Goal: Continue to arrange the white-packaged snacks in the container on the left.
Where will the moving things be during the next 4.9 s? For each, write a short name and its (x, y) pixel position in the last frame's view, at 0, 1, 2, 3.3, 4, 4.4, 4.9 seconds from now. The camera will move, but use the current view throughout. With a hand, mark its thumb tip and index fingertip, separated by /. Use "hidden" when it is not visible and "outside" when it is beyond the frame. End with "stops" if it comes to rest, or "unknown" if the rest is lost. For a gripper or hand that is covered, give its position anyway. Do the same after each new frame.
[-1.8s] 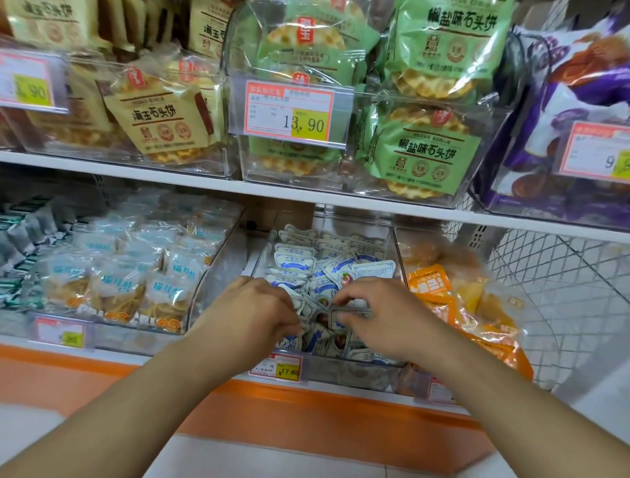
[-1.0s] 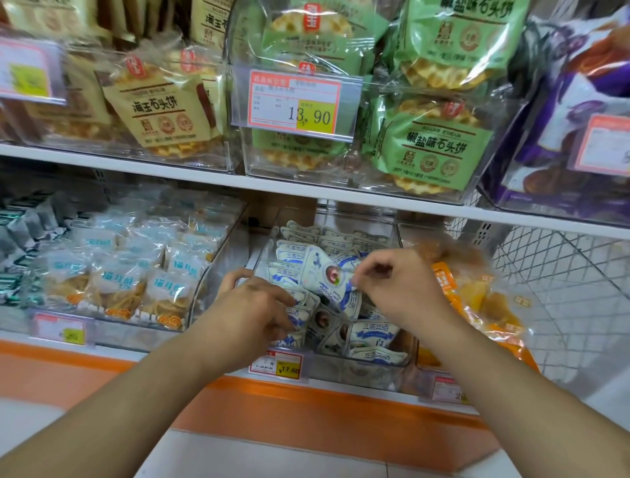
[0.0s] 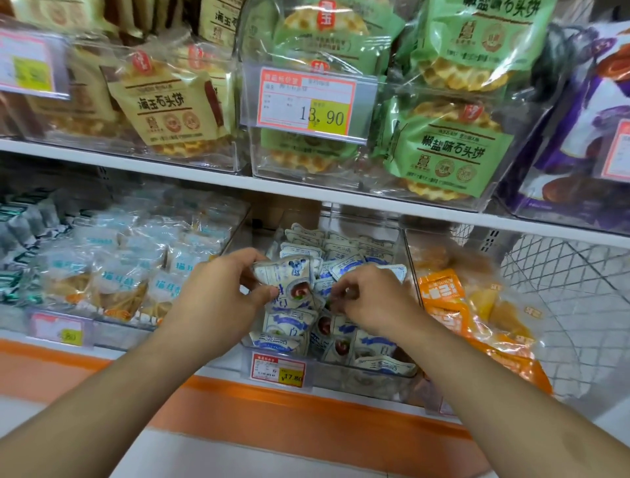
white and blue snack packet: (286, 282) (288, 275) (331, 283) (323, 336) hidden hidden hidden
white and blue snack packet: (335, 279) (359, 275) (341, 281) (325, 339) hidden hidden hidden
white and blue snack packet: hidden hidden hidden (371, 291) (315, 296) (370, 283) (378, 304)
left hand: (277, 287)/(272, 281) (285, 279)/(278, 274) (322, 289)/(322, 271) (322, 334)/(328, 316) (311, 289)/(329, 275) (359, 300)/(361, 287) (376, 318)/(375, 305)
right hand: (340, 299)/(332, 295) (379, 271)/(378, 256) (358, 281)/(357, 267) (369, 304)/(371, 264) (355, 330)/(339, 272) (380, 281)/(392, 271) (414, 293)/(417, 274)

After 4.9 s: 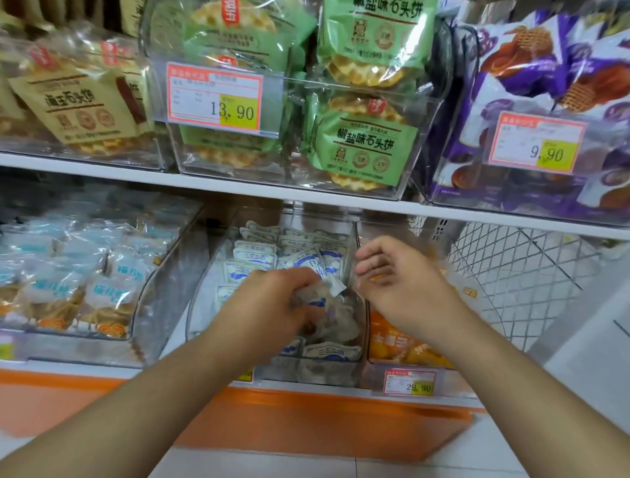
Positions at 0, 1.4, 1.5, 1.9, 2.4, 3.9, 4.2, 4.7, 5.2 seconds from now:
white and blue snack packet: (306, 265) (306, 265) (306, 277) (309, 281) (323, 284) (284, 282) (258, 282) (277, 316) hidden
left hand: (318, 307)/(317, 294) (309, 353)/(316, 311) (307, 355)/(317, 312) (301, 350)/(314, 312) (299, 345)/(312, 308) (266, 252)/(279, 273) (253, 268)/(260, 258) (272, 312)/(289, 304) (291, 294)/(293, 270)
right hand: (355, 281)/(356, 263) (329, 278)/(318, 255) (315, 275)/(306, 239) (312, 301)/(303, 260) (329, 286)/(338, 275) (288, 301)/(290, 289) (310, 295)/(298, 285) (308, 303)/(303, 278) (304, 306)/(315, 290)

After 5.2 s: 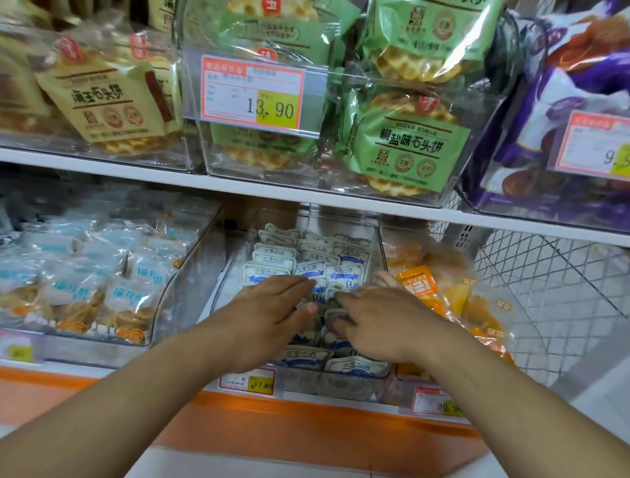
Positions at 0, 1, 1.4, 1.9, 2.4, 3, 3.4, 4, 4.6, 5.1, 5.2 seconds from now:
white and blue snack packet: hidden hidden hidden hidden (312, 298) (316, 286) (320, 278) (346, 317) (362, 339) (360, 346) (360, 346)
left hand: (316, 303)/(317, 277) (307, 345)/(324, 315) (305, 346)/(322, 314) (309, 344)/(321, 311) (304, 348)/(324, 315) (307, 325)/(315, 316) (319, 293)/(315, 288) (344, 305)/(337, 289) (347, 335)/(331, 336) (358, 279)/(355, 285) (359, 290)/(355, 292)
right hand: (328, 316)/(337, 298) (307, 290)/(305, 254) (311, 291)/(330, 276) (322, 272)/(324, 239) (316, 288)/(309, 292) (324, 268)/(322, 265) (341, 268)/(343, 251) (360, 317)/(372, 319) (382, 302)/(380, 267) (400, 304)/(388, 272) (403, 301)/(390, 272)

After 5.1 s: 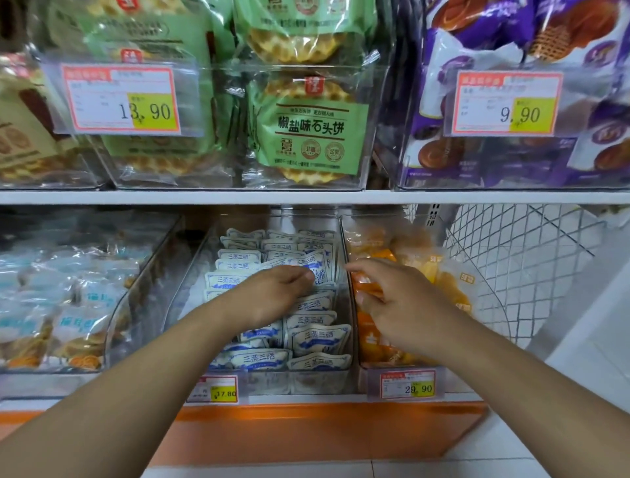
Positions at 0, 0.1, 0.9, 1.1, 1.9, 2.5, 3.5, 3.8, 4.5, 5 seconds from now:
left hand: (314, 272)/(316, 279) (320, 284)/(321, 286) (334, 269)/(326, 295) (346, 291)/(339, 299) (321, 347)/(325, 294) (314, 349)/(322, 286) (268, 357)/(261, 298) (272, 350)/(261, 305) (276, 310)/(259, 293) (309, 261)/(296, 268)
right hand: (356, 292)/(343, 261) (359, 289)/(345, 261) (359, 283)/(344, 274) (356, 282)/(344, 273) (347, 291)/(342, 272) (344, 297)/(342, 271) (295, 329)/(304, 282) (294, 341)/(311, 303) (295, 331)/(310, 276) (325, 289)/(338, 246)

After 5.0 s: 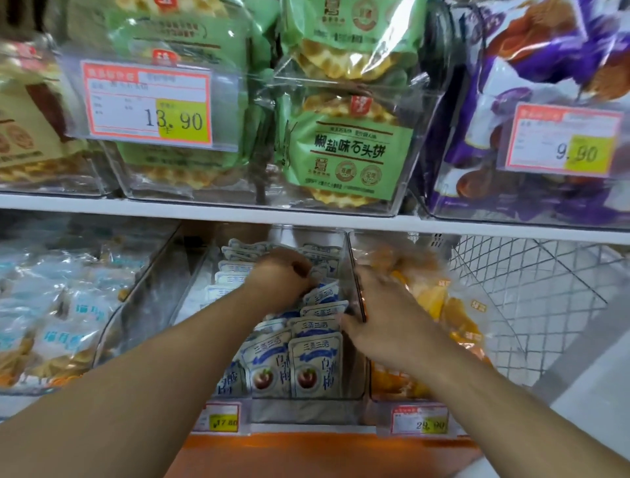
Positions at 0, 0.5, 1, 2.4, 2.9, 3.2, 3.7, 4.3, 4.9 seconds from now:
white and blue snack packet: hidden hidden (264, 366) (262, 356) (253, 292) (204, 358) (213, 369) (224, 373) (228, 371)
left hand: (315, 278)/(302, 285) (295, 287)/(299, 287) (229, 340)/(240, 308) (213, 361)/(225, 302) (197, 338)/(213, 286) (190, 311)/(206, 285) (219, 356)/(219, 349) (233, 365)/(242, 311) (231, 363)/(238, 328)
right hand: (335, 311)/(348, 266) (316, 303)/(317, 256) (321, 363)/(323, 333) (255, 330)/(255, 328) (282, 271)/(274, 277) (226, 332)/(222, 337) (231, 338)/(231, 350) (275, 363)/(269, 313) (291, 344)/(280, 316)

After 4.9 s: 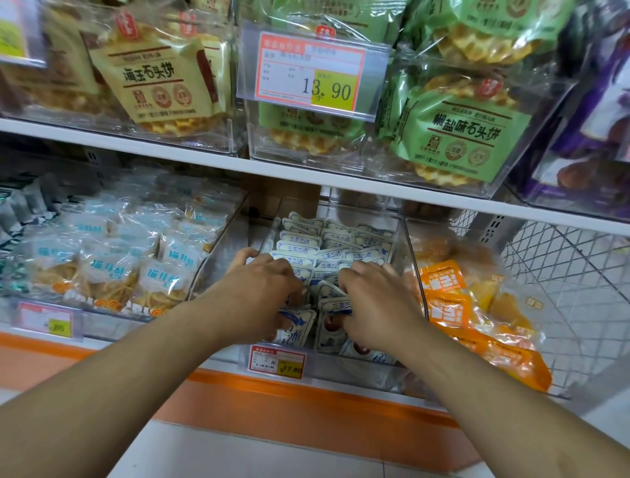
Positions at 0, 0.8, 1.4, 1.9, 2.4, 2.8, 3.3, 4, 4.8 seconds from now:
white and blue snack packet: (292, 327) (287, 328) (275, 333) stops
left hand: (297, 320)/(303, 291) (287, 322)/(285, 300) (286, 316)/(295, 285) (337, 290)/(343, 268) (348, 298)/(343, 265) (345, 284)/(360, 282) (343, 280)/(350, 256) (342, 288)/(366, 274) (323, 295)/(336, 284)
right hand: (350, 312)/(341, 286) (346, 313)/(338, 281) (326, 331)/(336, 269) (363, 335)/(365, 303) (369, 310)/(366, 279) (390, 284)/(378, 249) (382, 297)/(374, 290) (374, 290)/(366, 268) (378, 289)/(368, 276)

